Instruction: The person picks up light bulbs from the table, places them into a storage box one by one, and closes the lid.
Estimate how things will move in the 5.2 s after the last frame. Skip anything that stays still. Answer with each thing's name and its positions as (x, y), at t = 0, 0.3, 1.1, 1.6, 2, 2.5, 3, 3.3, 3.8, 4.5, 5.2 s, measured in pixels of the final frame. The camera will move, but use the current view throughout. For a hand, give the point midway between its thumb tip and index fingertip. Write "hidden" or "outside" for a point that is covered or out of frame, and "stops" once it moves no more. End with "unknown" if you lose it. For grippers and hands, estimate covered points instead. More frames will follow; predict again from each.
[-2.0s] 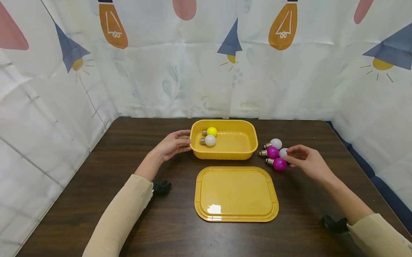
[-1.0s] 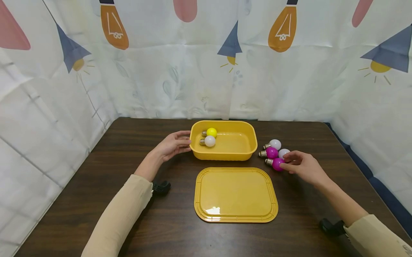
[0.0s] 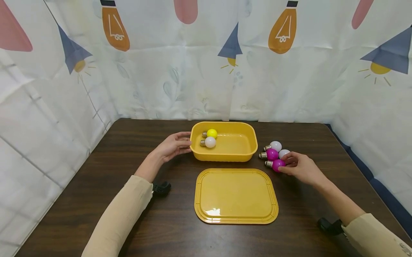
magenta light bulb: (277, 165) (277, 166) (280, 166) (278, 164) (275, 159) (270, 152) (263, 148) (259, 147) (251, 144) (242, 140) (234, 140)
right hand: (275, 165) (274, 166) (276, 165) (275, 163) (272, 158) (266, 152) (259, 148) (256, 146) (247, 143) (238, 139) (229, 139)

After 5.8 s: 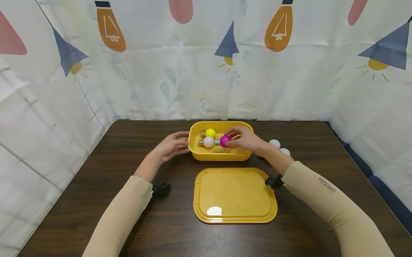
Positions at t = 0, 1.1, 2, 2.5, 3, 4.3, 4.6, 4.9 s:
magenta light bulb: (224, 141) (216, 145) (211, 147) (207, 150) stops
right hand: (219, 141) (212, 144) (206, 148) (205, 149) (205, 148) (222, 144) (227, 143) (231, 143)

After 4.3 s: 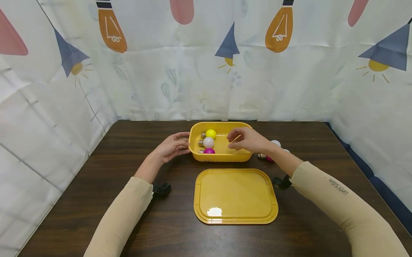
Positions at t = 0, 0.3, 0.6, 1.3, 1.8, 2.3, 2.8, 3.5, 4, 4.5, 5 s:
right hand: (222, 144) (227, 143) (231, 144) (244, 144) (256, 144) (267, 145) (280, 145) (283, 149) (281, 152) (279, 153) (278, 153)

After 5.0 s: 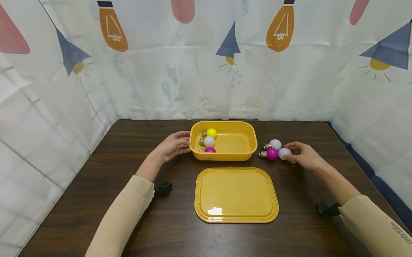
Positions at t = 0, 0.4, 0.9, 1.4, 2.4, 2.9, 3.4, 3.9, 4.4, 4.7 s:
white light bulb: (286, 155) (286, 154) (287, 152) (287, 145) (276, 137) (271, 134) (264, 131) (255, 128) (246, 127) (241, 128)
right hand: (279, 152) (279, 152) (281, 150) (281, 144) (270, 134) (265, 132) (258, 129) (249, 126) (240, 125) (234, 125)

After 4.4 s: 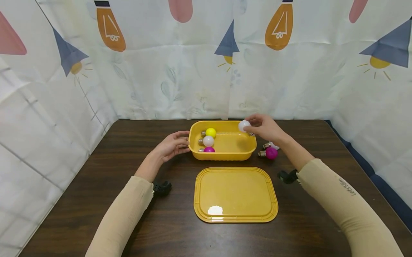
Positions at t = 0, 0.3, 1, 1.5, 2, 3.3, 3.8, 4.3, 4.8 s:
white light bulb: (245, 127) (240, 127) (231, 129) (226, 131) (225, 135) stops
right hand: (239, 125) (233, 125) (224, 127) (220, 129) (218, 133) (219, 135) (221, 133) (227, 130) (235, 129)

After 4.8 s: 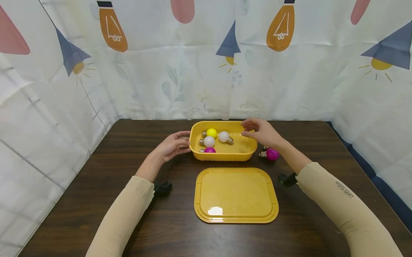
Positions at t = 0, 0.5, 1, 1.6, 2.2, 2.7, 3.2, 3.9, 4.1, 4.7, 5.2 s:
white light bulb: (275, 144) (275, 144) (275, 144) (275, 144) (275, 144) (275, 144) (274, 144) (275, 141) (275, 140) (274, 135) (270, 132)
right hand: (236, 129) (245, 131) (256, 132) (269, 135) (272, 140) (270, 141) (269, 142) (271, 138) (270, 137) (269, 132) (266, 130)

